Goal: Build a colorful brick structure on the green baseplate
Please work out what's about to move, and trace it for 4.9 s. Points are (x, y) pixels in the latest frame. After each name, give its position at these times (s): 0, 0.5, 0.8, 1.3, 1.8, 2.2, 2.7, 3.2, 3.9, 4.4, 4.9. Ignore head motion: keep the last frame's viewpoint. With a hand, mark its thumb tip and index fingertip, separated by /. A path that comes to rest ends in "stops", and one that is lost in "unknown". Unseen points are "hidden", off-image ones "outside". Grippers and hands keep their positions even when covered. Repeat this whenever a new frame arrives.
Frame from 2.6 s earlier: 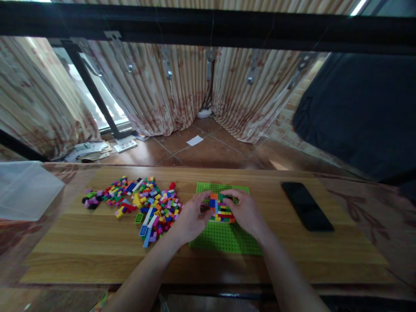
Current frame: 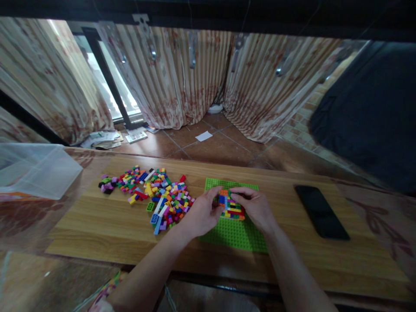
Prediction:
red brick: (183, 179) (183, 179) (183, 179) (183, 179) (183, 179) (183, 179) (183, 179) (183, 179) (183, 179) (197, 183) (219, 202)
left hand: (222, 208)/(225, 188) (223, 208)/(232, 194) (222, 208)/(230, 196) (224, 207)/(230, 196) (224, 207)/(230, 193) (218, 202)/(223, 187) (221, 208)/(226, 193) (189, 183)/(192, 174) (182, 182)/(183, 181) (197, 186)/(202, 184) (221, 205)/(218, 201)
right hand: (231, 195)/(230, 191) (232, 196)/(230, 182) (232, 195)/(229, 182) (234, 191)/(232, 185) (234, 191)/(231, 186) (248, 188)/(244, 190) (243, 193)/(240, 194) stops

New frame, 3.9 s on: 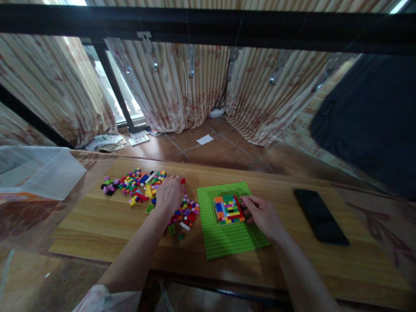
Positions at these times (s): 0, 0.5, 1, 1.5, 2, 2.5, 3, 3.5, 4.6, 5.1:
red brick: (183, 182) (196, 186) (217, 204) (219, 203) (217, 201) (219, 205) stops
left hand: (181, 184)/(183, 183) (196, 189)/(201, 187) (219, 207)/(216, 204) (220, 208)/(217, 200) (222, 206)/(220, 200) (222, 207)/(221, 200) (222, 207)/(222, 197) (220, 206)/(220, 197) (222, 207)/(221, 201) (221, 207)/(221, 202)
right hand: (243, 199)/(238, 201) (243, 199)/(238, 199) (241, 198)/(236, 199) (240, 198)/(236, 198) (234, 199)/(235, 192) (227, 203)/(230, 193) (226, 204)/(225, 206) (225, 203)/(227, 204) stops

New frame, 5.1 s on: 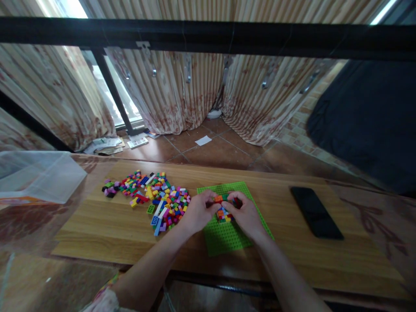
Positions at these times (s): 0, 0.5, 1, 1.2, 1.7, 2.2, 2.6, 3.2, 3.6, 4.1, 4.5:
small light blue brick: hidden hidden hidden hidden hidden hidden hidden (171, 190) (196, 192) (220, 200) (230, 197)
left hand: (220, 206)/(219, 201) (215, 202)/(217, 196) (218, 208)/(220, 202) (219, 206)/(221, 200) (209, 197)/(212, 187) (170, 188)/(177, 185) (156, 198)/(166, 192) (167, 196)/(169, 197) (195, 196)/(196, 197) (219, 203)/(222, 200) (218, 201)/(222, 197)
right hand: (224, 201)/(227, 201) (227, 199)/(226, 196) (222, 202)/(223, 195) (223, 201)/(223, 194) (232, 213)/(232, 189) (228, 214)/(227, 189) (229, 211)/(230, 188) (232, 203)/(232, 187) (234, 198)/(233, 187) (227, 201)/(224, 197) (231, 200)/(228, 195)

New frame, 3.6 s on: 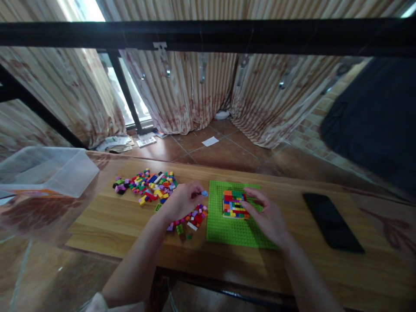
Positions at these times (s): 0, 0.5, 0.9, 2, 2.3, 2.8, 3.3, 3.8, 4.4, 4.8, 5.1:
small light blue brick: (205, 193) (230, 203) (239, 201) (235, 199) (235, 200) (237, 201) (235, 200) stops
narrow white brick: (192, 226) (192, 226) (192, 226) (192, 226) (192, 226) (192, 226) (192, 226) (192, 226) (186, 230) (238, 199) (247, 199)
left hand: (204, 197)/(204, 198) (228, 206)/(232, 203) (227, 203)/(232, 200) (228, 205)/(234, 195) (234, 210)/(238, 198) (233, 209)/(237, 198) (232, 206)/(234, 194) (182, 173)/(185, 169) (189, 179)/(192, 173) (200, 185)/(204, 180) (217, 195)/(222, 187)
right hand: (243, 202)/(243, 190) (237, 204)/(234, 200) (241, 204)/(237, 198) (242, 195)/(239, 189) (239, 196)/(238, 190) (237, 195)/(237, 191) (244, 194)/(243, 189) (209, 230)/(203, 226) (195, 232)/(190, 229) (242, 204)/(242, 205) (252, 202)/(251, 205)

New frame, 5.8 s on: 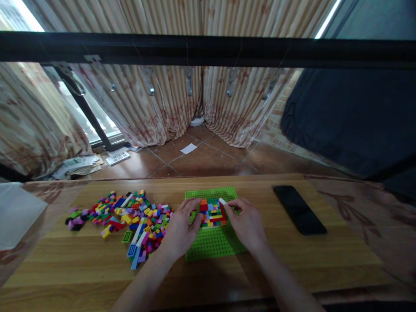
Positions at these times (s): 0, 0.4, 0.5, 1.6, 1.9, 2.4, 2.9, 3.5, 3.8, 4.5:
left hand: (200, 214)/(205, 202) (200, 214)/(205, 204) (200, 215)/(205, 204) (201, 217)/(206, 204) (204, 219)/(206, 204) (208, 224)/(211, 204) (147, 201)/(152, 201) (154, 211)/(159, 209) (145, 208)/(156, 198) (144, 207)/(150, 207)
right hand: (227, 204)/(227, 208) (221, 206)/(221, 209) (222, 206)/(222, 208) (218, 201)/(214, 198) (218, 201)/(214, 199) (227, 195)/(223, 193) (235, 194)/(233, 192) (230, 198)/(229, 195) (232, 195)/(231, 194) (228, 197)/(227, 197)

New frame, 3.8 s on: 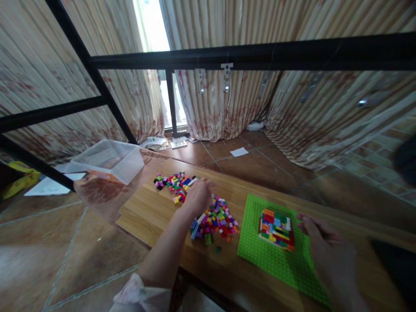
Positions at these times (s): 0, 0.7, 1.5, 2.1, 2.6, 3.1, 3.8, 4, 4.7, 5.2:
dark green brick: hidden hidden hidden (252, 209) (263, 222) (259, 224) (263, 222) (302, 217) (302, 229) (247, 243)
bunch of small purple, blue and yellow bricks: hidden hidden hidden (246, 204) (253, 217) (249, 219) (244, 221) (238, 219) (246, 216) (244, 217)
left hand: (207, 192)/(216, 187) (206, 191)/(210, 193) (215, 189)/(220, 182) (250, 201)/(252, 203) (259, 200)/(265, 218) (262, 208)/(258, 225) (254, 209)/(256, 219) (252, 212)/(254, 213) (256, 210)/(258, 209) (255, 210)/(252, 208)
right hand: (305, 218)/(300, 216) (300, 218)/(294, 217) (296, 216)/(290, 215) (262, 224)/(264, 209) (254, 227)/(257, 210) (252, 229)/(252, 218) (258, 228)/(258, 212) (294, 222)/(297, 209) (297, 232)/(298, 221) (242, 252)/(240, 235)

